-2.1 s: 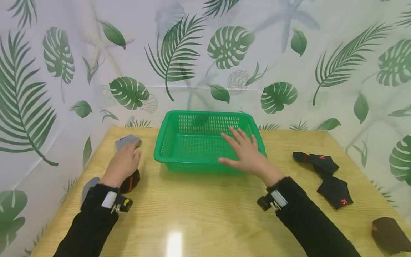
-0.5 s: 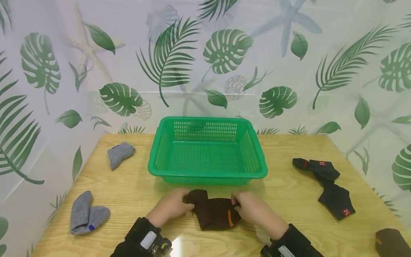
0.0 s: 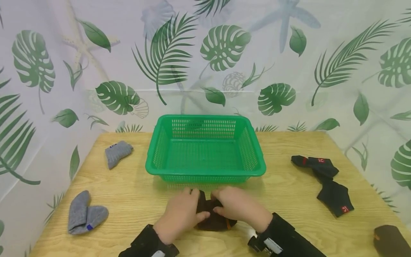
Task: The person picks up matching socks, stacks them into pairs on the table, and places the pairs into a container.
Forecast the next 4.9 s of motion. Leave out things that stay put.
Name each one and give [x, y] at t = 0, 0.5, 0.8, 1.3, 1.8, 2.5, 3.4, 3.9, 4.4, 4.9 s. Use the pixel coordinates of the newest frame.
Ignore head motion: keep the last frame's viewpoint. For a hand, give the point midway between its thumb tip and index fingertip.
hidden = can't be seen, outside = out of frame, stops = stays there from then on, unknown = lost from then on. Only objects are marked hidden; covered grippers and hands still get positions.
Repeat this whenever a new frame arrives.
brown sock with orange stripe: [213, 216] [202, 213] [199, 229] [205, 226] [203, 222] [198, 213] [204, 211] stops
brown sock with orange stripe: [391, 241] [391, 241] [391, 241] [391, 241] [391, 241] [391, 241] [391, 241] [352, 239] [317, 236] [222, 192]
left hand: [207, 198] [207, 206] [210, 200] [204, 200] [210, 230] [211, 225] [213, 219] [197, 215] [203, 216] [219, 184]
right hand: [220, 202] [210, 204] [217, 199] [224, 195] [223, 214] [226, 204] [238, 201] unknown

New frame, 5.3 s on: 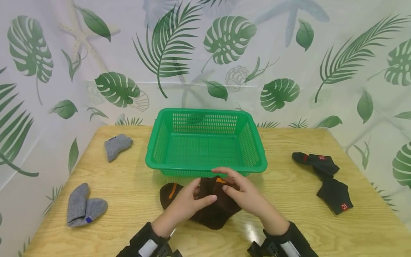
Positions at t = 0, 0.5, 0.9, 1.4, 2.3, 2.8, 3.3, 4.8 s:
brown sock with orange stripe: [215, 194] [206, 205] [205, 210] [224, 207] [206, 203] stops
left hand: [219, 182] [208, 184] [214, 191] [222, 197] [188, 184] [187, 181] [188, 183] [194, 194]
right hand: [224, 175] [229, 186] [220, 193] [229, 184] [238, 180] [235, 183] [234, 183] [229, 191]

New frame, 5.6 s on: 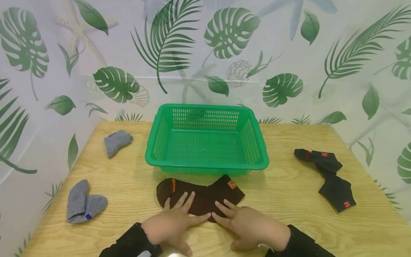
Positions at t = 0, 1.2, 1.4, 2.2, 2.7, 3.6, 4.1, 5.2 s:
brown sock with orange stripe: [202, 197] [202, 197] [202, 197] [202, 197] [202, 197] [203, 201] [203, 202] [203, 139]
left hand: [209, 226] [212, 189] [211, 191] [188, 187] [191, 189] [176, 186] [178, 181] [184, 124]
right hand: [226, 223] [210, 200] [211, 201] [224, 192] [225, 193] [240, 186] [238, 185] [231, 129]

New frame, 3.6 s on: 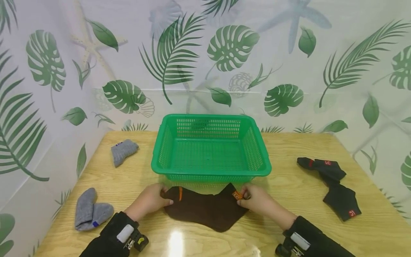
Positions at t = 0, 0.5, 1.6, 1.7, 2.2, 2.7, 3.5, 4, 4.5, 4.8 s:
brown sock with orange stripe: [207, 208] [207, 209] [207, 147] [208, 150] [207, 156] stops
gray sock with blue stripe: [91, 211] [91, 211] [91, 211] [91, 211] [91, 211] [91, 211] [91, 211] [154, 212] [199, 213] [217, 213]
left hand: [180, 193] [182, 189] [188, 132] [189, 133] [191, 145] [202, 161] [164, 154] unknown
right hand: [243, 194] [241, 193] [234, 137] [233, 140] [237, 149] [225, 160] [231, 152] [246, 174] [231, 190] [232, 198]

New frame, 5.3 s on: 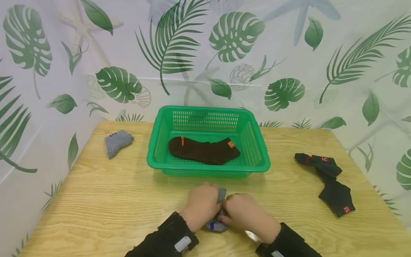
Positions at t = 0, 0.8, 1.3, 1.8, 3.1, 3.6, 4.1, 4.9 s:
gray sock with blue stripe: [219, 213] [213, 210] [211, 210] [214, 219] [202, 205] [209, 233] stops
gray sock with blue stripe: [118, 142] [118, 142] [118, 142] [118, 142] [118, 142] [118, 142] [118, 142] [127, 158]
left hand: [222, 195] [207, 192] [205, 202] [197, 205] [210, 218] [201, 227] [153, 167] [136, 165]
right hand: [230, 208] [238, 203] [231, 210] [227, 211] [227, 194] [227, 210] [221, 231] [221, 233]

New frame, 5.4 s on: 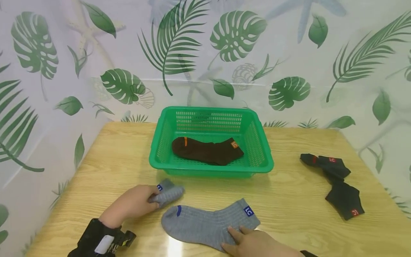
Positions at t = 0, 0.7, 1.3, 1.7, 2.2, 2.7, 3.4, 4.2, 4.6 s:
gray sock with blue stripe: [166, 193] [215, 186] [213, 194] [213, 196] [218, 205] [218, 207] [214, 208] [212, 225] [210, 204]
left hand: [170, 197] [212, 189] [216, 179] [207, 180] [188, 182] [208, 193] [192, 190] [187, 211] [186, 190]

